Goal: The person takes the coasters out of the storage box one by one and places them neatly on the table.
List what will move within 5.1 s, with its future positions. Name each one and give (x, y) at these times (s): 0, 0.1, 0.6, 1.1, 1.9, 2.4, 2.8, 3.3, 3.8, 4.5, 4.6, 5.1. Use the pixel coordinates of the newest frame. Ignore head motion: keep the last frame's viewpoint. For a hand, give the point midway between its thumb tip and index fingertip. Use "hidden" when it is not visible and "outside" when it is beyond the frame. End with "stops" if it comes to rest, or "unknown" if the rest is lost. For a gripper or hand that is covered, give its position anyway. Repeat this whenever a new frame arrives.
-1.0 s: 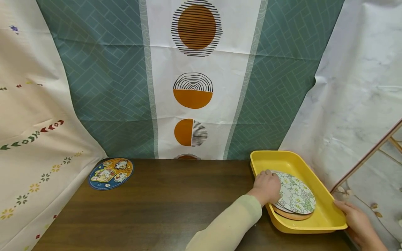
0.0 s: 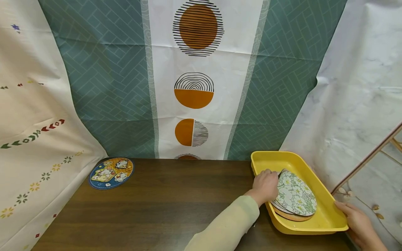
left hand: (274, 184) (274, 186) (273, 186) (271, 192) (274, 191) (277, 186) (280, 190) (283, 189) (283, 187) (282, 184) (283, 184) (277, 178)

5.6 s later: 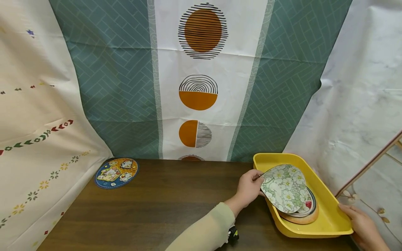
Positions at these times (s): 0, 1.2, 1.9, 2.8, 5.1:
green floral round coaster: (285, 188) (248, 179) (216, 173) (184, 166) (157, 175)
left hand: (264, 177) (226, 173) (196, 170) (165, 166) (137, 174)

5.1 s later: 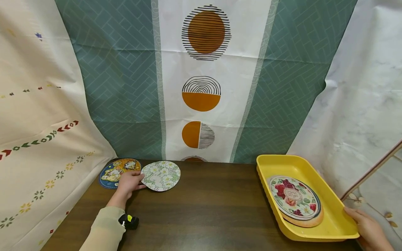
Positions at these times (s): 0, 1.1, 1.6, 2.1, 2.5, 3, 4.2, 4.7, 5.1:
left hand: (141, 174) (140, 174) (138, 177) (140, 172) (149, 166) (162, 165) (194, 166) (206, 168) (215, 170)

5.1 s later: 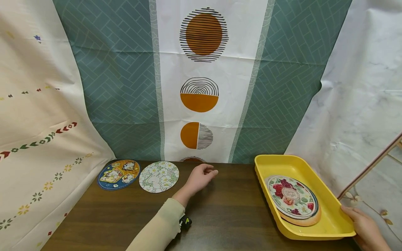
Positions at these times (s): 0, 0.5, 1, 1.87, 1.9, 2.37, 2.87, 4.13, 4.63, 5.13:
left hand: (214, 170) (225, 172) (238, 174) (261, 180) (262, 180) (278, 182) (285, 191) (279, 194) stops

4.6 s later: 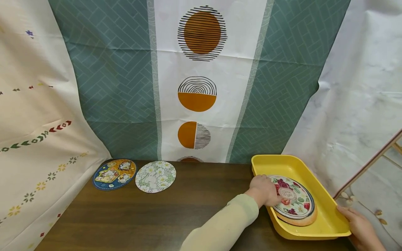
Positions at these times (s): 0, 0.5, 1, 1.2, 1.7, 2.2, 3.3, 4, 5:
left hand: (275, 195) (274, 195) (274, 191) (275, 191) (277, 191) (277, 195) (279, 193) (279, 190) (274, 178)

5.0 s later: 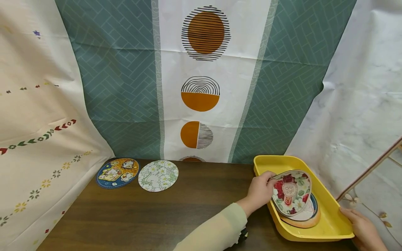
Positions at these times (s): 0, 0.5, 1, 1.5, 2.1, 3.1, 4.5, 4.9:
red rose round coaster: (290, 191) (278, 186) (266, 181) (256, 178) (242, 176) (216, 172) (199, 176) (198, 178)
left hand: (276, 178) (261, 176) (249, 175) (239, 171) (225, 170) (200, 167) (183, 170) (181, 170)

